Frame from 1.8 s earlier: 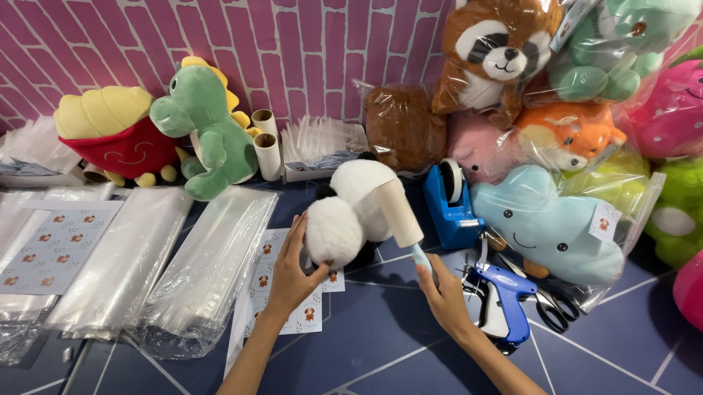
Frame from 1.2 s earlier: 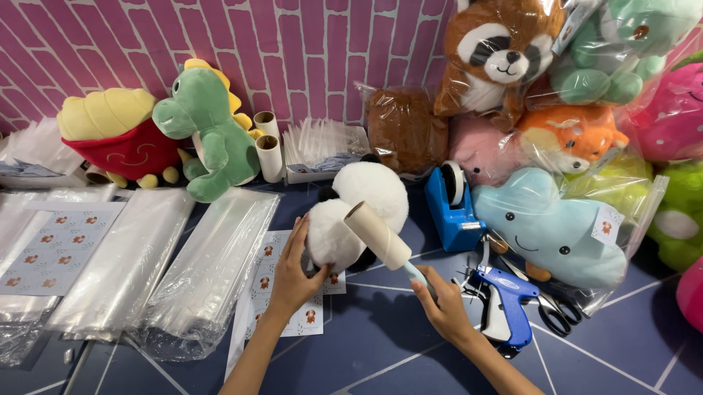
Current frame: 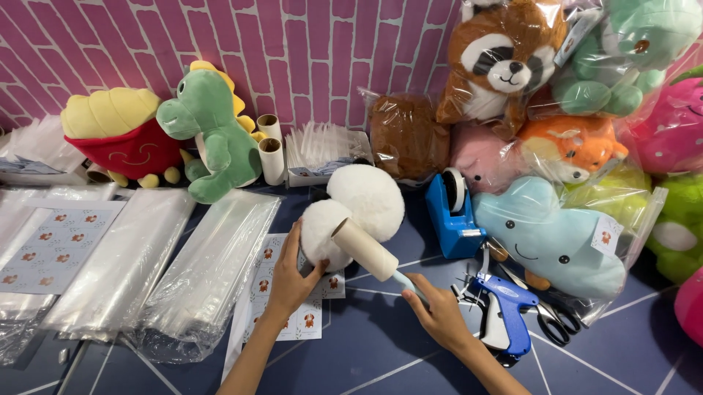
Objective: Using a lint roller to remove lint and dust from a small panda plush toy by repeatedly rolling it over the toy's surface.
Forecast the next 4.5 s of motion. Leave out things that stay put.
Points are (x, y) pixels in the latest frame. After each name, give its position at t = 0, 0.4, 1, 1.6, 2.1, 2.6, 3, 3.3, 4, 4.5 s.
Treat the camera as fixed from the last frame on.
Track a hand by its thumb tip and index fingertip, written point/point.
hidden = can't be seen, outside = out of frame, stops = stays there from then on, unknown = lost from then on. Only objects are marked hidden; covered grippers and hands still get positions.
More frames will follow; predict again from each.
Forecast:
lint roller with light blue handle: (377, 259) (424, 225) (386, 247) (405, 234) (420, 227) (412, 232) (424, 229) (406, 237) (397, 246) (389, 249)
left hand: (329, 259)/(299, 219) (330, 263)/(302, 219) (327, 261)/(300, 219) (328, 262)/(301, 219) (330, 265)/(304, 220) (328, 271)/(306, 227) (330, 277)/(315, 227) (315, 268)/(301, 222) (312, 266)/(299, 219) (310, 266)/(296, 219)
right hand: (406, 293)/(401, 281) (434, 269)/(425, 260) (411, 284)/(408, 270) (420, 276)/(418, 267) (429, 271)/(421, 268) (426, 276)/(417, 271) (434, 275)/(425, 271) (424, 280)/(419, 269) (421, 286)/(416, 279) (415, 286)/(411, 280)

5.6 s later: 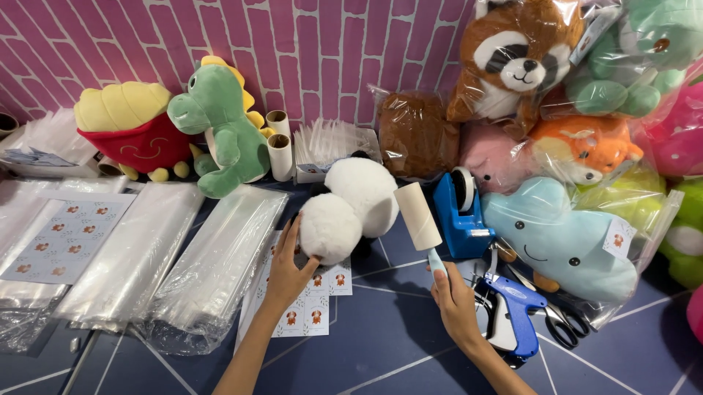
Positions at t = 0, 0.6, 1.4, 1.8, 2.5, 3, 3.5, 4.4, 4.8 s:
lint roller with light blue handle: (423, 230) (398, 242) (382, 262) (377, 265) (376, 269) (369, 277) (384, 260) (385, 254) (386, 253)
left hand: (319, 257)/(299, 214) (318, 257)/(301, 215) (323, 257)/(304, 216) (322, 256)/(305, 217) (332, 266)/(316, 223) stops
right hand: (438, 272)/(426, 271) (421, 280)/(420, 267) (413, 294)/(408, 285) (409, 295)/(406, 285) (410, 299)/(407, 286) (404, 305)/(400, 293) (415, 296)/(411, 287) stops

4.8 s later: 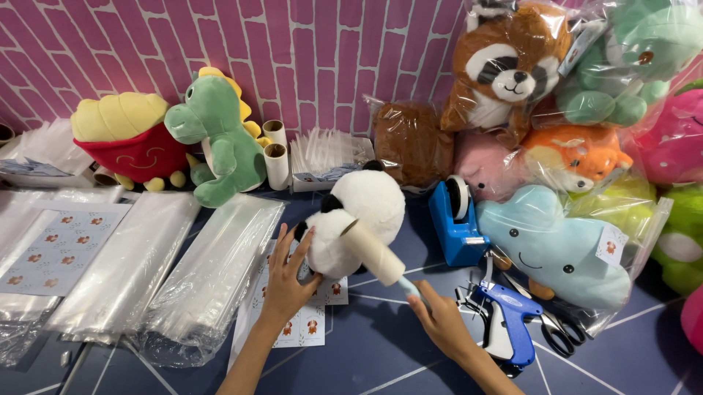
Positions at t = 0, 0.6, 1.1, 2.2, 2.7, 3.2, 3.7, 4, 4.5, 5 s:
lint roller with light blue handle: (382, 262) (386, 259) (400, 248) (379, 266) (373, 269) (381, 260) (381, 261) (395, 251) (370, 277) (368, 279)
right hand: (409, 300)/(409, 294) (415, 296)/(410, 291) (425, 285)/(416, 287) (409, 301)/(408, 290) (405, 300)/(404, 291) (411, 297)/(410, 290) (411, 297)/(409, 288) (419, 288)/(411, 284) (403, 307)/(401, 297) (403, 308)/(400, 297)

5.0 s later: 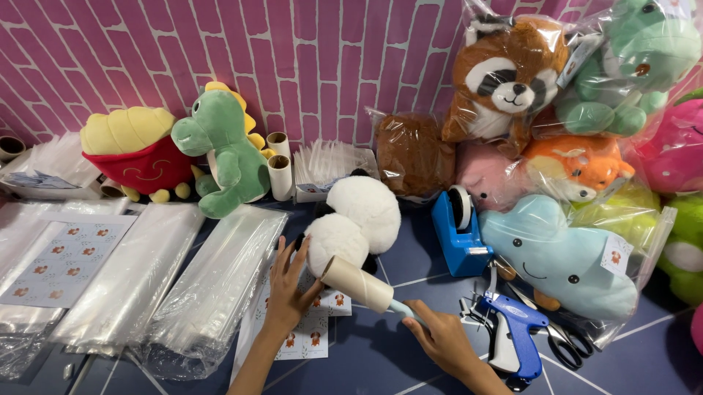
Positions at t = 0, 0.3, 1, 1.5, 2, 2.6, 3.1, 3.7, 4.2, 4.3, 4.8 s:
lint roller with light blue handle: (371, 291) (391, 266) (380, 281) (376, 283) (403, 256) (393, 264) (378, 282) (398, 264) (382, 282) (383, 276) (398, 260)
right hand: (406, 320)/(404, 309) (418, 303)/(416, 298) (412, 315)/(410, 303) (409, 314)/(407, 302) (425, 295)/(422, 289) (417, 303)/(415, 298) (410, 314)/(408, 303) (423, 302)/(416, 296) (413, 312)/(409, 305) (414, 310)/(411, 301) (425, 298)/(418, 301)

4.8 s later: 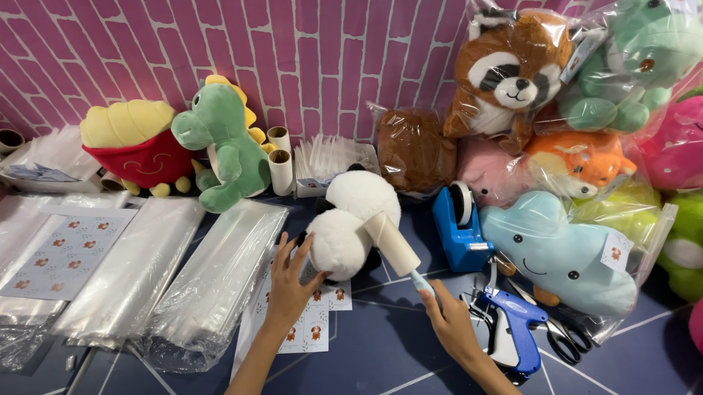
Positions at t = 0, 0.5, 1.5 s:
lint roller with light blue handle: (399, 255) (390, 269) (402, 255)
right hand: (425, 293)/(418, 296) (420, 302)/(423, 312) (430, 290)/(425, 306)

